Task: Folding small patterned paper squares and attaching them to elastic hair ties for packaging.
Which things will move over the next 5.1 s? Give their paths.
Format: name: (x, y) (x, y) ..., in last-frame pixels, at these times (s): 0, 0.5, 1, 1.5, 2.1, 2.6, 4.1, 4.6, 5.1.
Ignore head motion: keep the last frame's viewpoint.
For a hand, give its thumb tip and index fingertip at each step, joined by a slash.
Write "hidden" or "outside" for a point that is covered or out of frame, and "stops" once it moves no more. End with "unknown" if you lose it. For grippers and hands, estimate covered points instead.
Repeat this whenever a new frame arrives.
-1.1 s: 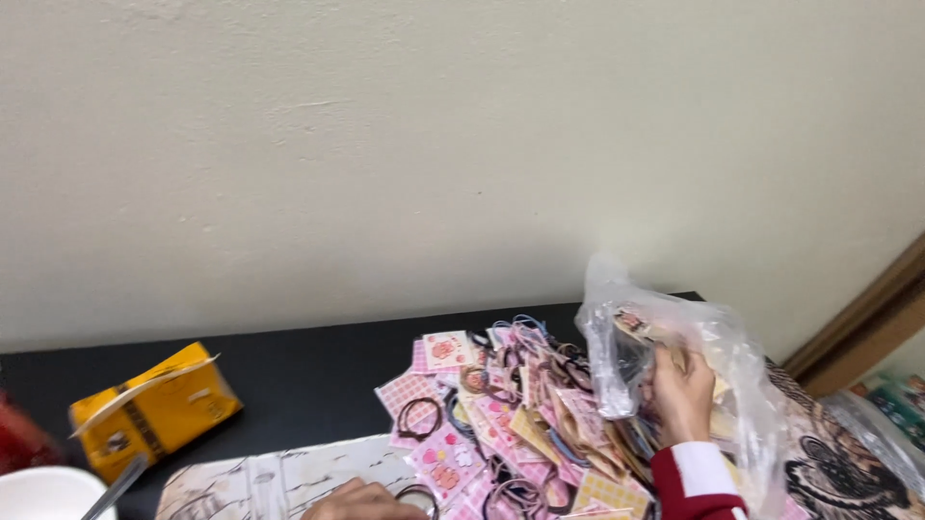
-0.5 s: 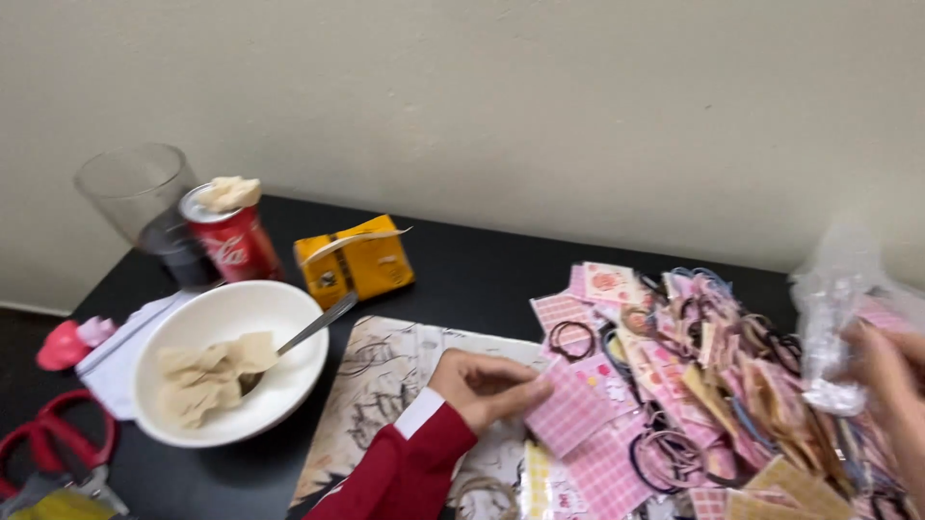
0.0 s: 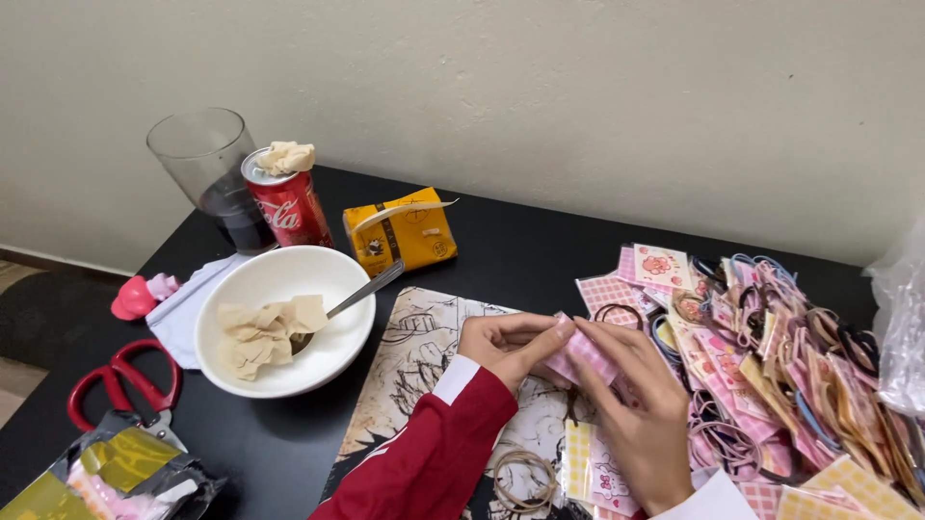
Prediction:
pink checkered paper packet: (581, 354) (572, 357) (576, 358) (569, 343) (564, 342) (560, 334) (545, 364) (538, 350) (538, 360)
light pink hair ties: (720, 442) (720, 442) (720, 442) (720, 442) (720, 442) (720, 442) (720, 442) (720, 442) (701, 457)
left hand: (572, 333)/(575, 326) (582, 358)/(579, 330) (586, 356)/(586, 339) (564, 335)/(562, 319) (559, 331)/(554, 316) (553, 320)/(554, 308) (577, 355)/(565, 316) (573, 345)/(566, 333) (576, 350)/(580, 335)
right hand: (577, 366)/(584, 319) (599, 357)/(599, 330) (595, 362)/(603, 333) (623, 353)/(633, 326) (622, 349)/(629, 324) (622, 348)/(626, 323) (644, 420)/(649, 425) (675, 423)/(672, 430) (683, 480)/(690, 429)

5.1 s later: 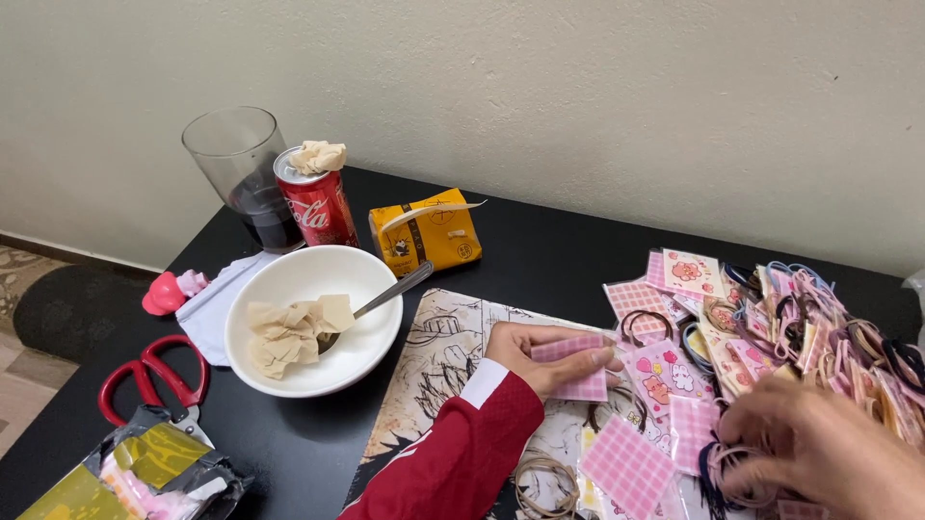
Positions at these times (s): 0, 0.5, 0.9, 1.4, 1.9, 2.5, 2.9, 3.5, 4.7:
pink checkered paper packet: (571, 368) (573, 370) (571, 364) (577, 366) (579, 370) (582, 372) (583, 376) (581, 371) (601, 372)
light pink hair ties: (740, 474) (749, 426) (767, 382) (747, 370) (717, 377) (721, 391) (709, 391) (715, 383) (714, 400)
left hand: (611, 360)/(614, 344) (613, 366)/(614, 343) (611, 357)/(608, 337) (617, 367)/(609, 342) (619, 373)/(612, 345) (623, 375)/(616, 347) (622, 381)/(617, 349) (623, 373)/(617, 346) (617, 370)/(610, 351)
right hand: (719, 497)/(725, 443) (730, 420)/(738, 412) (745, 381)/(733, 375) (665, 387)/(646, 352) (628, 376)/(626, 340) (642, 373)/(639, 344) (638, 374)/(640, 346) (631, 379)/(631, 354) (633, 386)/(625, 360)

